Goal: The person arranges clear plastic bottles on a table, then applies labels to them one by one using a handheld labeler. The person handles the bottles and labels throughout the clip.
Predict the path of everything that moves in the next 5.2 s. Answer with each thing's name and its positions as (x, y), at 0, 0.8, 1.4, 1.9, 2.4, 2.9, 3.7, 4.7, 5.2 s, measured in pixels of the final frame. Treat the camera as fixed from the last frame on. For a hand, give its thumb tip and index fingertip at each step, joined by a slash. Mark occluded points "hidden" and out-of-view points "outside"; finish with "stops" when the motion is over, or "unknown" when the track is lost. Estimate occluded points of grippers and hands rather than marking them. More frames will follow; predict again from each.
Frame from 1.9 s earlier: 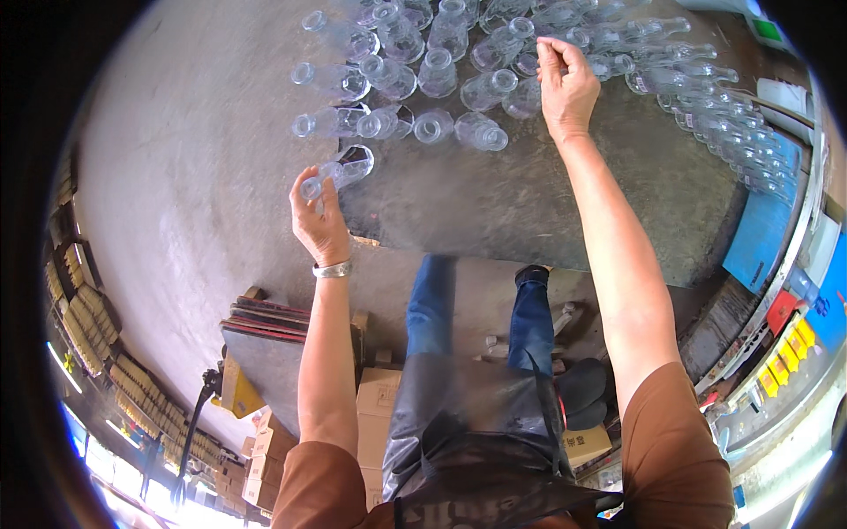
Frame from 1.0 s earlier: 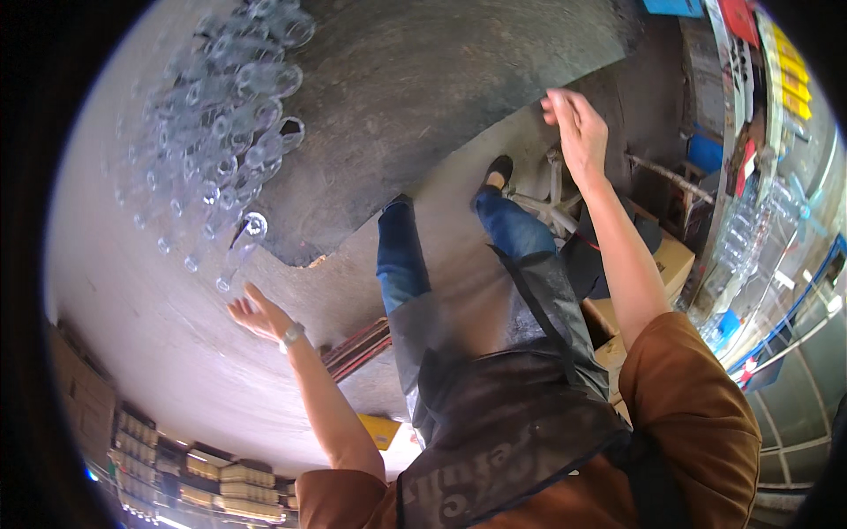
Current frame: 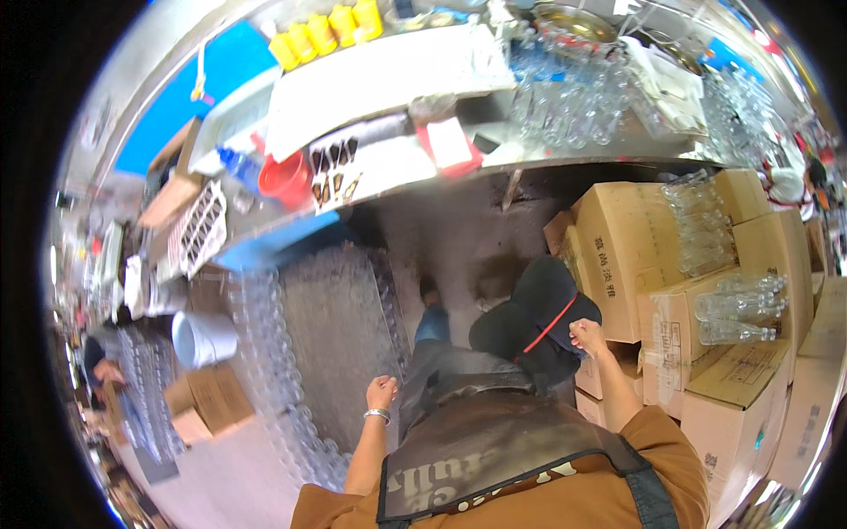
bunch of three clear bottles: hidden (540, 94) (537, 98) (543, 92) (507, 105) (387, 227) (414, 492) (409, 506) (405, 512)
bunch of three clear bottles: hidden (578, 115) (587, 116) (602, 124) (601, 128) (514, 115) (331, 381) (382, 485) (388, 488)
left hand: (393, 377)/(389, 377) (481, 139)/(477, 129) (551, 97)/(551, 84) (565, 92)/(564, 83) (536, 91)/(533, 85) (412, 181)/(390, 173) (398, 496)/(397, 504) (398, 507)/(397, 511) (398, 512)/(395, 515)
right hand: (571, 324)/(570, 329) (606, 112)/(616, 107) (567, 104)/(571, 97) (597, 104)/(603, 98) (598, 109)/(605, 105) (515, 87)/(514, 77) (323, 380)/(312, 377) (391, 494)/(381, 494) (397, 499)/(388, 499)

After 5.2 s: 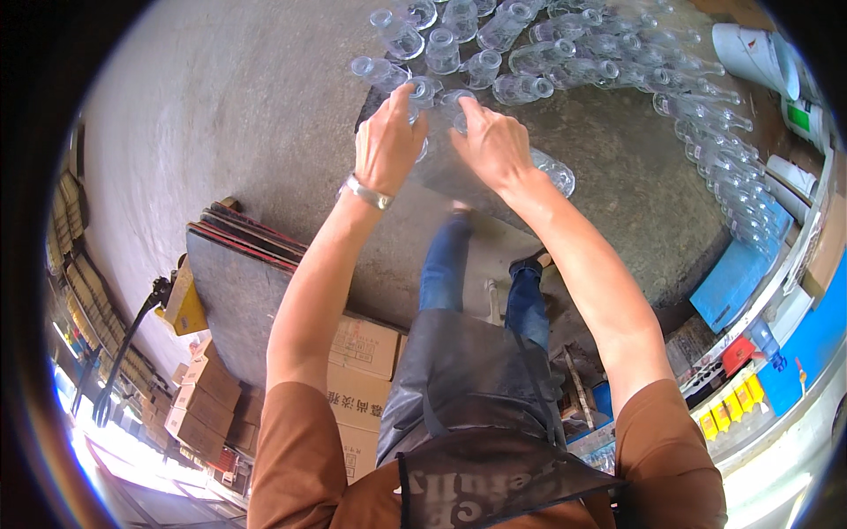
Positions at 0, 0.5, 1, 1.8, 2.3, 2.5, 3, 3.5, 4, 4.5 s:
bunch of three clear bottles: (408, 122) (354, 146) (358, 133) (388, 116) (394, 122) (395, 122) (396, 124) (508, 152) hidden hidden
bunch of three clear bottles: (496, 143) (506, 134) (505, 127) (456, 145) (447, 150) (440, 142) (447, 137) (532, 150) hidden hidden
left hand: (420, 113)/(409, 91) (350, 115)/(340, 109) (356, 105)/(340, 95) (399, 100)/(392, 97) (403, 130)/(390, 114) (402, 128)/(389, 112) (392, 143)/(370, 118) (474, 241)/(477, 209) (597, 244)/(598, 222) (682, 308)/(683, 293)
right hand: (456, 134)/(463, 109) (490, 129)/(501, 111) (492, 120)/(513, 95) (415, 160)/(419, 143) (433, 173)/(439, 152) (426, 165)/(431, 144) (405, 167)/(416, 137) (550, 313)/(556, 301) (586, 421)/(578, 417) (561, 458)/(555, 455)

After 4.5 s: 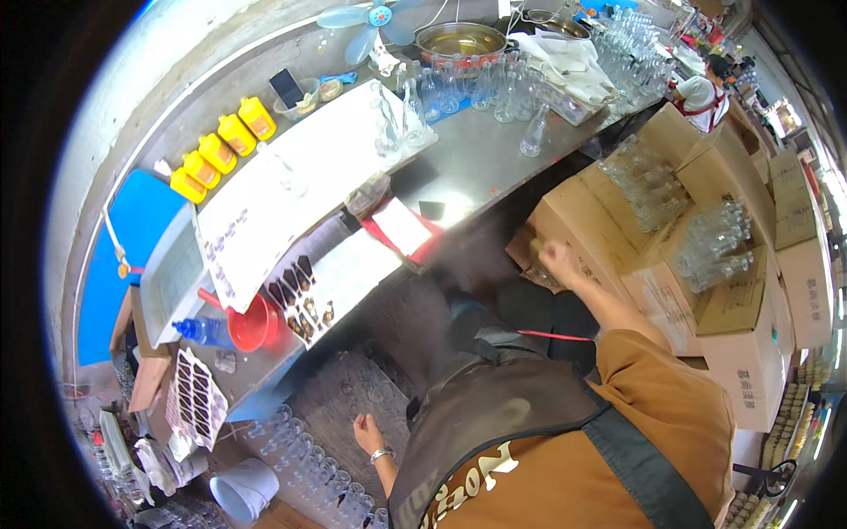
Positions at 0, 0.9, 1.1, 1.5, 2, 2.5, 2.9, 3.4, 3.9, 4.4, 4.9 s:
pair of clear bottles: hidden (288, 186) (323, 155) (363, 182) (366, 342) (486, 502) (549, 502) (548, 507) (547, 511) (540, 517) (531, 520)
bunch of three clear bottles: (397, 122) (397, 122) (393, 119) (391, 114) (404, 122) (359, 388) (402, 484) (477, 506) (495, 521) (491, 522) outside
left hand: (367, 415)/(362, 415) (255, 150)/(255, 152) (334, 124)/(322, 114) (383, 127)/(371, 127) (350, 319)/(330, 323) (466, 524)/outside outside outside outside outside outside
right hand: (541, 253)/(544, 251) (443, 90)/(438, 79) (403, 104)/(396, 92) (389, 103)/(378, 94) (379, 104)/(374, 92) (321, 397)/(311, 390) (395, 498)/(384, 500) (474, 513)/(463, 518) (499, 524)/outside (504, 527)/outside outside

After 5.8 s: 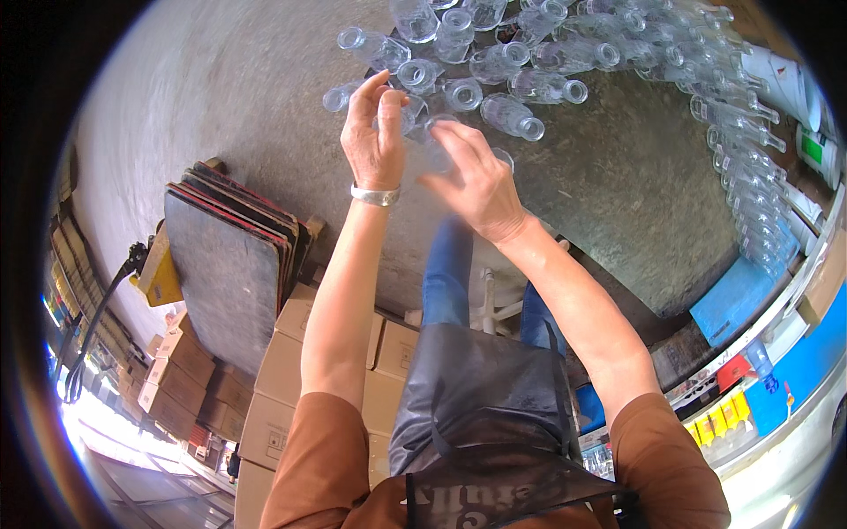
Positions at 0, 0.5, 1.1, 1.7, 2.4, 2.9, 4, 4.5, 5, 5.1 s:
bunch of three clear bottles: (466, 145) (478, 149) (509, 148) hidden hidden hidden hidden hidden hidden hidden
left hand: (391, 93)/(386, 74) (376, 153)/(357, 128) (509, 290)/(522, 267) (644, 371)/(650, 358) (667, 410)/(666, 403) (638, 436)/(637, 429) (560, 483)/(559, 479) outside outside outside
right hand: (427, 177)/(436, 132) (453, 190)/(469, 144) (553, 329)/(563, 319) (521, 389)/(513, 384) (566, 402)/(563, 397) (480, 501)/(475, 502) outside outside stops

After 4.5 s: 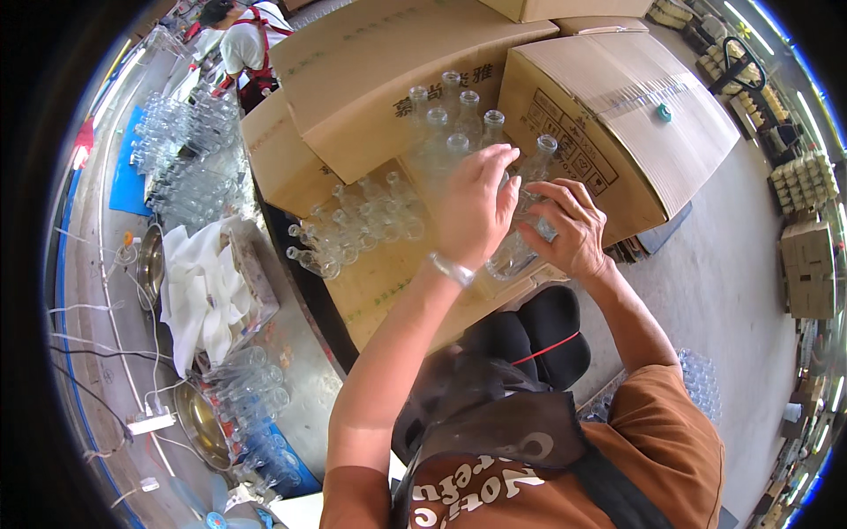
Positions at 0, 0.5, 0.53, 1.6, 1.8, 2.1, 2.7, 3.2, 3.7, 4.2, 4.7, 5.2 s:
bunch of clear unlabeled bottles: (470, 179) (446, 178) (447, 177) (408, 212) (391, 276) (342, 419) (310, 457) (305, 455) (302, 454) (302, 462) (294, 457) (294, 457)
bunch of clear unlabeled bottles: (527, 231) (528, 231) (527, 230) (541, 224) (572, 222) (509, 246) (301, 410) (293, 416) (288, 426) stops
left hand: (513, 182)/(513, 157) (469, 142)/(453, 122) (472, 141)/(457, 120) (418, 178)/(403, 163) (386, 258)/(361, 243) (312, 425)/(288, 419) (273, 455)/(271, 460) (266, 452)/(261, 457) (271, 464)/(270, 466) (284, 474)/(279, 480) (299, 478)/(287, 481) (290, 479)/(285, 478)
right hand: (527, 224)/(537, 213) (526, 231)/(530, 217) (526, 231)/(529, 218) (540, 167)/(542, 134) (554, 163)/(561, 143) (475, 211)/(477, 205) (270, 439)/(265, 434) (272, 448)/(262, 442) (268, 451)/(262, 444) (260, 442)/(249, 441) (265, 450)/(263, 449) (259, 435)/(255, 433)

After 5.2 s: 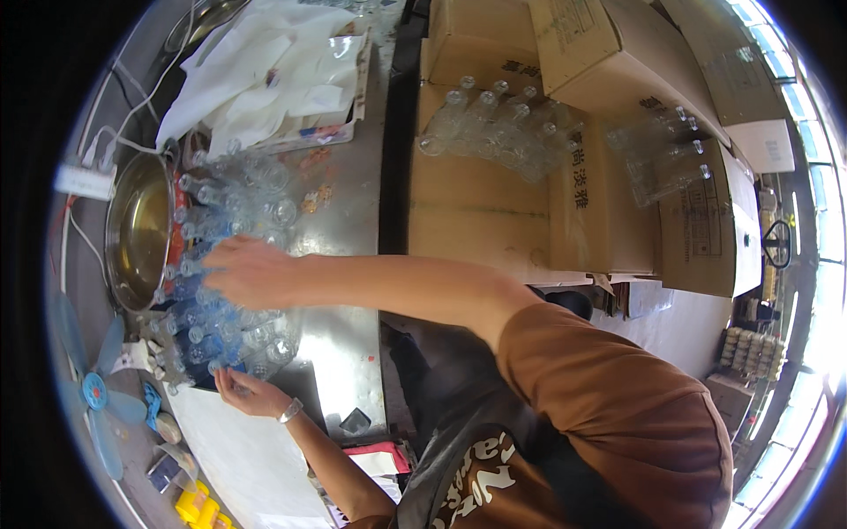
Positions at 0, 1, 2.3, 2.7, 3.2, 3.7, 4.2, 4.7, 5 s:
bunch of clear unlabeled bottles: (453, 122) (450, 116) (291, 359) (283, 356) (281, 341) (281, 341) (281, 341) (281, 341) hidden
bunch of clear unlabeled bottles: (513, 139) (531, 141) (343, 263) (313, 286) (292, 280) (292, 280) (292, 280) (292, 280) hidden
pair of clear unlabeled bottles: hidden hidden hidden hidden hidden (496, 109) (496, 109) (505, 118) (496, 131)
pair of clear unlabeled bottles: hidden hidden hidden hidden hidden (553, 123) (552, 127) (541, 139) (553, 147)
left hand: (231, 371)/(222, 367) (446, 89)/(434, 81) (304, 341)/(290, 340) (294, 340)/(280, 343) (274, 370)/(263, 367) (263, 395)/(251, 387) (489, 95)/(479, 68) (523, 94)/(516, 78) (505, 118)/(500, 106)
right hand: (234, 288)/(228, 281) (524, 130)/(530, 120) (316, 293)/(303, 275) (284, 323)/(263, 309) (281, 306)/(264, 288) (298, 262)/(291, 228) (557, 122)/(566, 115) (527, 108)/(534, 105) (544, 130)/(552, 125)

